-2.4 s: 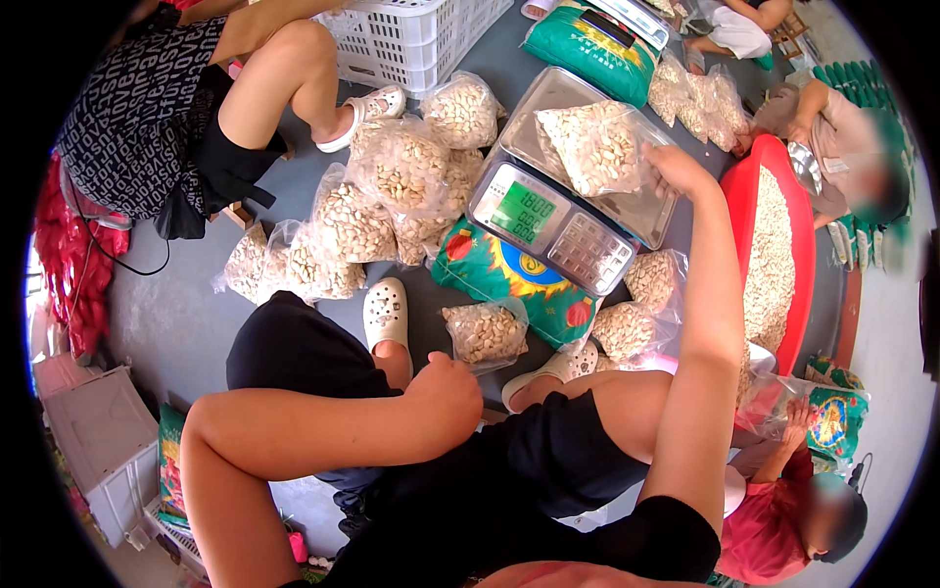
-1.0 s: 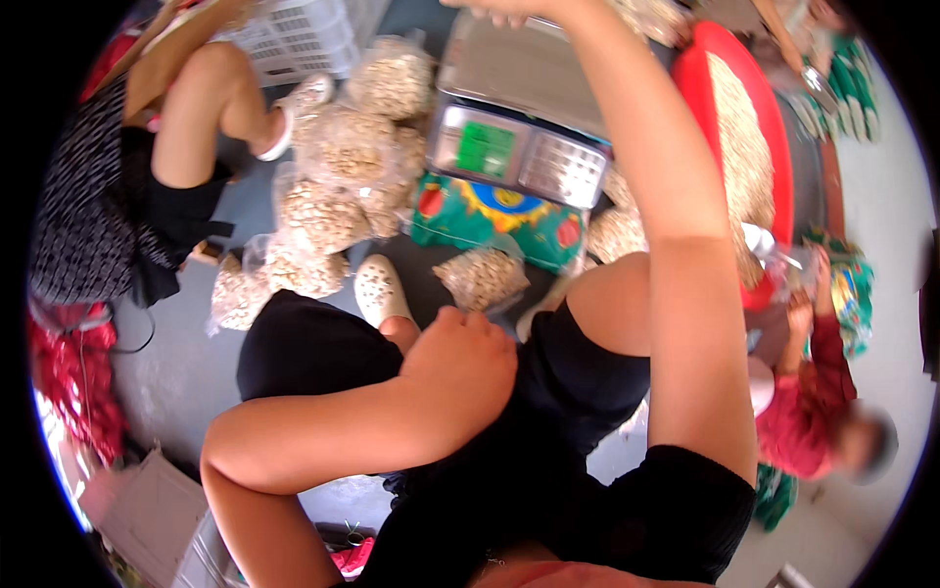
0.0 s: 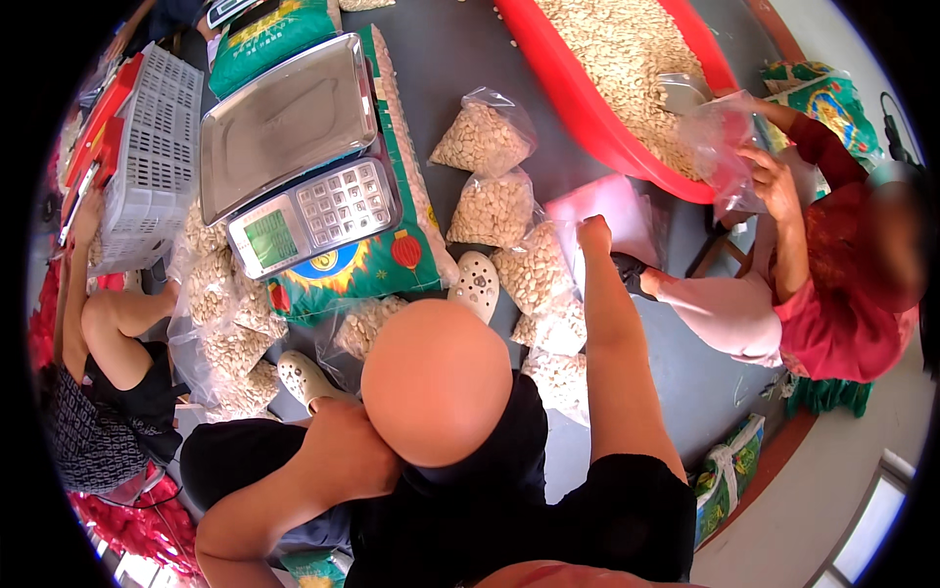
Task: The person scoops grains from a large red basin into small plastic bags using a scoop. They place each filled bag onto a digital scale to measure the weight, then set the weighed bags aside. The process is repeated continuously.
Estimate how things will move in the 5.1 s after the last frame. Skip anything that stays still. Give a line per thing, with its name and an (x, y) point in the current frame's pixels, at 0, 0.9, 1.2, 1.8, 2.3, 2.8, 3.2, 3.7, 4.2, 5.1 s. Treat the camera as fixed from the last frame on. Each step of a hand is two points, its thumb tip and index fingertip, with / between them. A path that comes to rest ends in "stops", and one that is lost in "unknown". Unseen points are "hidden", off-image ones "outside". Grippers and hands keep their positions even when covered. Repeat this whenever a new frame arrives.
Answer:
bunch of empty clear plastic bags: (605, 215) (604, 215) (597, 226) (519, 221) (413, 270) (397, 261) (357, 350) (420, 382) (401, 392) (401, 392)
single empty clear plastic bag: hidden hidden hidden hidden hidden hidden hidden hidden (389, 389) (312, 437)
left hand: (388, 452)/(388, 443) (401, 455)/(413, 436) (398, 459)/(397, 445) (440, 236)/(417, 182) (413, 243)/(417, 235) (399, 224)/(404, 215) (350, 342)/(352, 324) (426, 390)/(429, 385) (391, 413)/(373, 409) (232, 381)/(240, 375)
right hand: (577, 222)/(586, 228) (584, 219)/(585, 221) (596, 216)/(597, 221) (522, 189)/(527, 197) (422, 246)/(419, 248) (397, 210)/(397, 188) (345, 337)/(338, 307) (427, 385)/(438, 370) (507, 205)/(522, 169) (257, 411)/(266, 382)

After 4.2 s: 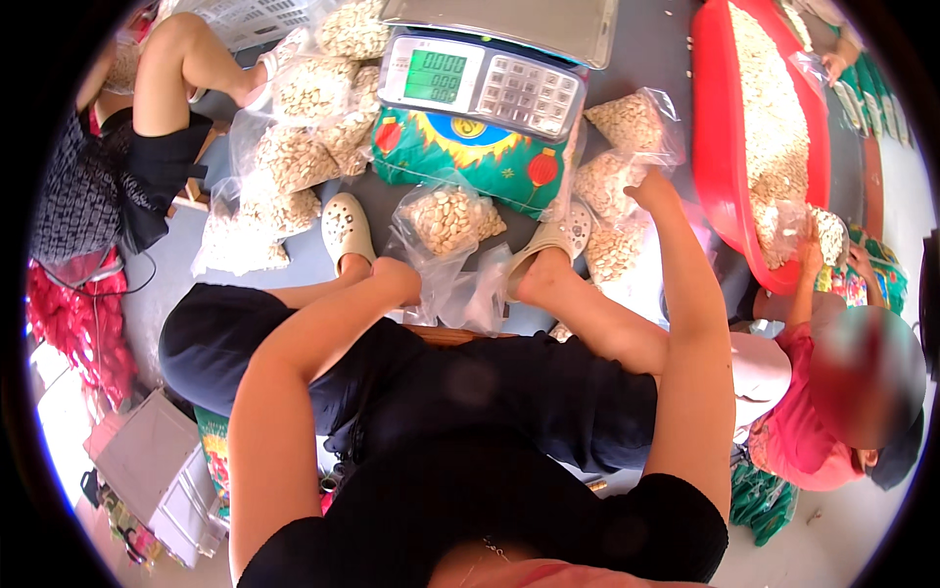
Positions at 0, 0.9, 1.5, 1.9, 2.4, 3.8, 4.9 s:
single empty clear plastic bag: (429, 282) (429, 269) (348, 216) (347, 175) (287, 158) (363, 222) (370, 199)
clear bag filled with seeds: (633, 125) (633, 125) (633, 125) (633, 125) (633, 125) (663, 88) outside
left hand: (418, 305)/(400, 293) (384, 154)/(387, 157) (293, 141)/(302, 115) (225, 136)/(241, 106) (241, 124)/(232, 140) (326, 188)/(332, 183) (363, 241)/(362, 234)
right hand: (627, 191)/(652, 173) (380, 206)/(417, 182) (384, 162)/(440, 137) (399, 49)/(408, 74) (421, 145)/(443, 156) (759, 34)/(759, 57) outside

